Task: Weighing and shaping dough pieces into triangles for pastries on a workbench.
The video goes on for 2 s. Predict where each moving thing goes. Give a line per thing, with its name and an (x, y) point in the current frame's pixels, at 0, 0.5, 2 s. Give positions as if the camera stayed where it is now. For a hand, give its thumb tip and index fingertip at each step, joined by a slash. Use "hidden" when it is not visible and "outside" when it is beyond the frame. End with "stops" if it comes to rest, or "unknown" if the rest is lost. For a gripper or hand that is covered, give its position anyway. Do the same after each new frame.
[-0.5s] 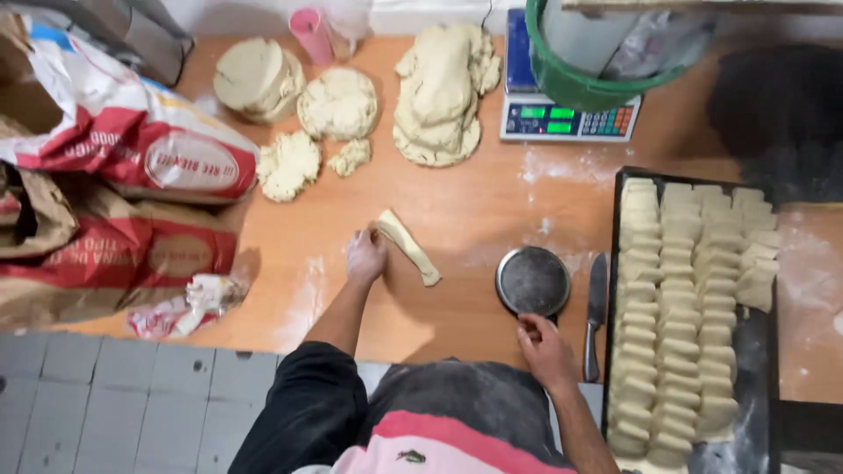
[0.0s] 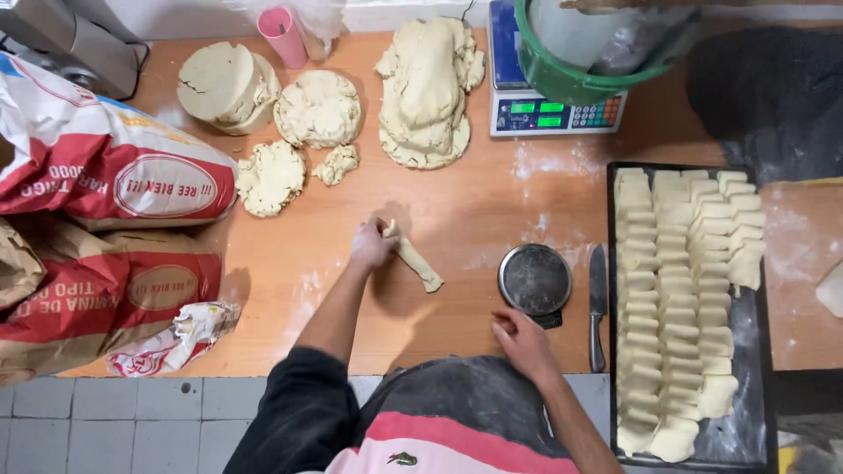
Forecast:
strip of pale dough: (414, 258) (436, 277) (538, 297)
left hand: (396, 240)/(383, 229) (435, 287)/(437, 266) (426, 283)/(425, 261)
right hand: (496, 323)/(497, 310) (439, 296)/(451, 276) (545, 299)/(552, 282)

